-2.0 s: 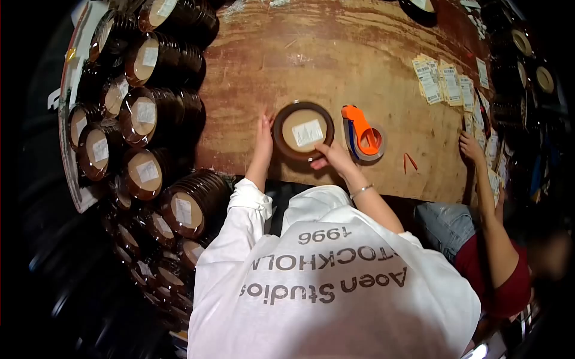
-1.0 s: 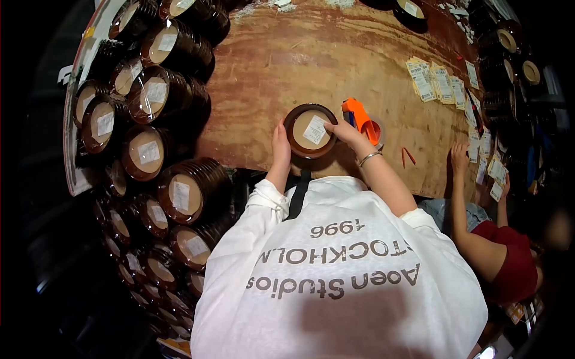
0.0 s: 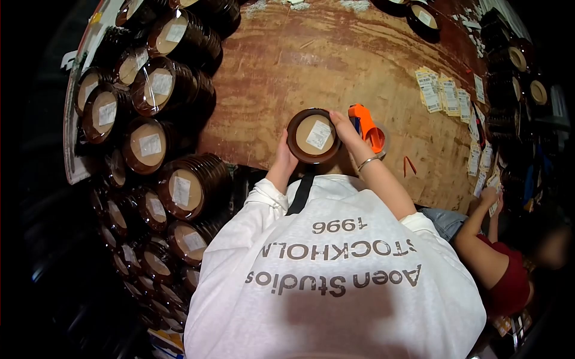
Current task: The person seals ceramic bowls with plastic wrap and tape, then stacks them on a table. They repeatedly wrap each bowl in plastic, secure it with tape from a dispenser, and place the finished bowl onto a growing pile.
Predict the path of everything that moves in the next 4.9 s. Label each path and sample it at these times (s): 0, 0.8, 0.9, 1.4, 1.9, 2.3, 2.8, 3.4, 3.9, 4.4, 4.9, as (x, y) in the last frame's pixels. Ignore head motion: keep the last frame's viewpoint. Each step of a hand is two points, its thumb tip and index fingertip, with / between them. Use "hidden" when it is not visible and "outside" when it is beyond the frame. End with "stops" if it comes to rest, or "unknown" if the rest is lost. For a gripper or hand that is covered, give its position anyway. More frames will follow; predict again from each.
orange and blue tape dispenser: (366, 131) (366, 131) (366, 131) (366, 130) (385, 130) (373, 159) (353, 173) (400, 163) (350, 116) (353, 113) (361, 116)
left hand: (283, 129)/(298, 125) (285, 123)/(298, 119) (284, 125)/(297, 120) (285, 124)/(295, 118) (284, 116)/(282, 111) (359, 145)/(358, 104) (349, 162)/(348, 153) (185, 116)/(196, 119) (270, 123)/(272, 129) (294, 126)/(292, 132) (287, 126)/(289, 124)
right hand: (330, 112)/(322, 113) (346, 121)/(336, 121) (345, 122)/(336, 123) (350, 142)/(366, 136) (378, 143)/(376, 134) (388, 203)/(368, 174) (354, 220)/(346, 186) (414, 207)/(399, 176) (325, 135)/(343, 111) (326, 124)/(347, 107) (336, 124)/(357, 116)

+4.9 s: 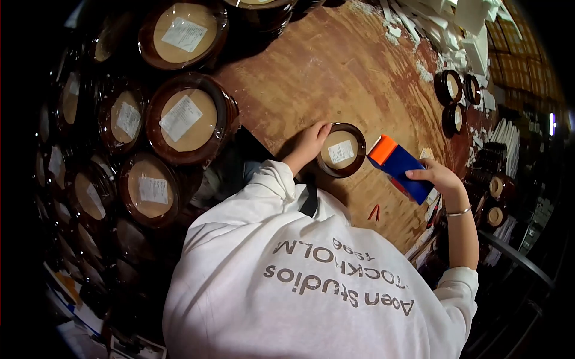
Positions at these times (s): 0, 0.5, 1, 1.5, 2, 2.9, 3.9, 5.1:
orange and blue tape dispenser: (401, 168) (397, 183) (393, 189) (396, 215) (366, 187) (393, 200) (414, 191) (411, 218)
left hand: (327, 127)/(325, 124) (330, 177)/(345, 164) (326, 168)/(338, 164) (325, 167)/(338, 164) (328, 169)/(340, 165) (342, 176)/(346, 165) (332, 118)/(331, 125) (307, 82)/(304, 89)
right hand: (408, 172)/(408, 170) (400, 183)/(394, 188) (396, 190)/(389, 195) (398, 217)/(390, 217) (364, 181)/(364, 184) (396, 195)/(391, 197) (416, 203)/(405, 188) (415, 238)/(410, 221)

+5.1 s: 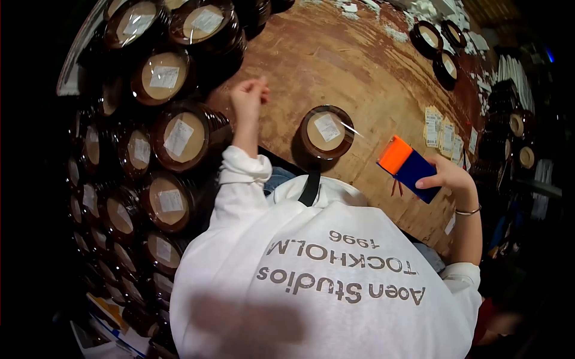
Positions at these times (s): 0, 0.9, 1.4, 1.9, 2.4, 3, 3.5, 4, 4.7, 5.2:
brown ceramic bowl set with white label: (326, 133) (326, 133) (326, 133) (328, 132) (332, 130) (337, 129) (332, 129) (330, 128) (330, 126) (336, 128)
orange and blue tape dispenser: (410, 168) (398, 145) (399, 154) (399, 155) (395, 165) (388, 178) (387, 151) (384, 151) (404, 209) (402, 183)
left hand: (264, 77)/(265, 84) (304, 116)/(298, 125) (296, 121)/(289, 120) (307, 116)/(305, 115) (336, 156)/(356, 133) (339, 155)/(360, 142) (340, 167)/(349, 158) (335, 164)/(344, 156) (356, 154)/(358, 145) (401, 133)/(397, 132)
right hand: (419, 187)/(413, 173) (406, 153)/(405, 148) (405, 162)/(404, 158) (400, 160)/(402, 162) (397, 168)/(395, 173) (382, 174)/(385, 181) (361, 144)/(361, 138) (353, 153)/(357, 146) (409, 208)/(399, 211) (399, 196)/(396, 183)

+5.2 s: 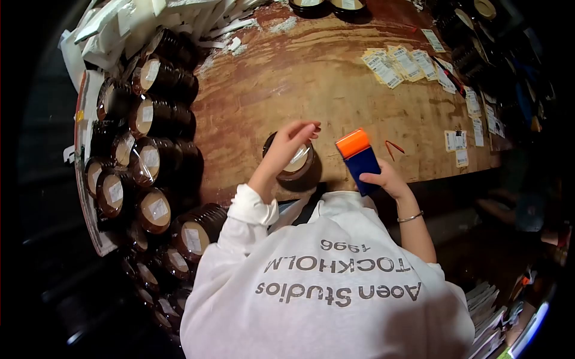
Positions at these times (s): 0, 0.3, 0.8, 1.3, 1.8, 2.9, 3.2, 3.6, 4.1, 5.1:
orange and blue tape dispenser: (358, 162) (329, 171) (325, 189) (323, 188) (318, 189) (308, 190) (303, 193) (301, 197) stops
left hand: (312, 128)/(316, 125) (301, 156)/(307, 144) (291, 213)/(288, 179) (295, 214)/(290, 187) (285, 201)/(282, 186) (256, 221)/(259, 204) (249, 213)/(257, 204) (262, 220)/(264, 203) (261, 212)/(269, 203) (245, 181)/(268, 186)
right hand: (361, 177)/(356, 164) (336, 196)/(326, 174) (337, 220)/(323, 193) (335, 218)/(322, 189) (330, 217)/(318, 186) (322, 213)/(312, 194) (318, 217)/(308, 195) (319, 223)/(308, 197) (318, 225)/(313, 201) (314, 216)/(309, 200)

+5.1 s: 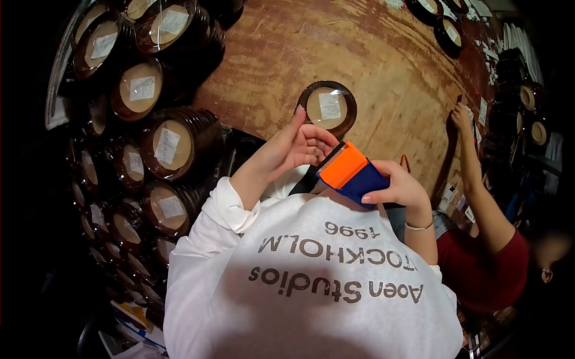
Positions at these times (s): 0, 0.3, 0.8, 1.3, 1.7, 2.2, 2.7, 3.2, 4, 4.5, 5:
brown ceramic bowl set with white label: (327, 109) (327, 109) (327, 109) (327, 109) (327, 109) (327, 109) (327, 109) (330, 109) (336, 84) (319, 55) (329, 56)
orange and blue tape dispenser: (353, 174) (355, 166) (359, 162) (362, 150) (387, 159) (386, 155) (378, 161) (382, 156) (384, 115) (354, 112) (364, 105)
left hand: (314, 118)/(333, 140) (330, 133)/(334, 135) (328, 117)/(336, 127) (331, 98)/(331, 100) (290, 46)/(289, 49) (300, 80)/(297, 84) (299, 85)/(292, 81) (321, 113)/(315, 96) (330, 102)/(327, 87) (304, 35)/(309, 40) (314, 62)/(304, 45)
right hand: (364, 201)/(358, 178) (365, 192)/(357, 168) (367, 187)/(358, 162) (369, 175)/(361, 160) (393, 175)/(393, 169) (390, 165)/(390, 168) (381, 168)/(380, 169) (384, 162)/(383, 164) (395, 110)/(383, 115) (370, 105)/(355, 106) (377, 95)/(364, 102)

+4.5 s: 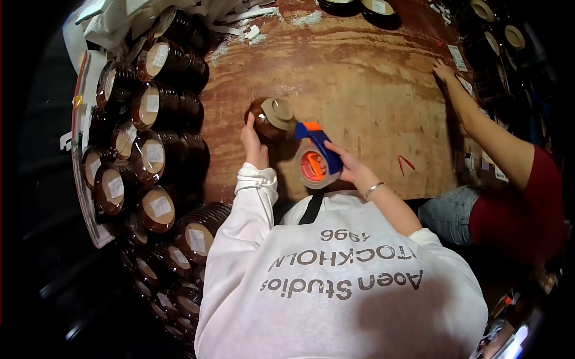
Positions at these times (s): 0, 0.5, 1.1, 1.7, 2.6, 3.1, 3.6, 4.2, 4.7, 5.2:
brown ceramic bowl set with white label: (270, 121) (276, 119) (288, 107) (293, 104) (280, 120) (280, 120) (280, 121) (278, 128) (239, 159) (160, 266)
orange and blue tape dispenser: (317, 156) (322, 145) (328, 139) (336, 126) (307, 168) (317, 172) (327, 171) (342, 140) (307, 181) (307, 181)
left hand: (249, 114)/(257, 112) (265, 133)/(253, 121) (267, 113)/(271, 92) (273, 100)/(273, 92) (271, 124)/(274, 130) (272, 126)/(271, 125) (273, 127)/(277, 130) (277, 144)/(278, 139) (247, 180)/(245, 177) (178, 268)/(177, 260)
right hand: (327, 143)/(317, 151) (329, 130)/(323, 142) (336, 125)/(328, 137) (347, 115)/(336, 123) (305, 166)/(308, 174) (315, 166)/(318, 174) (321, 156)/(322, 165) (331, 146)/(349, 130) (256, 159)/(251, 153) (157, 260)/(162, 239)

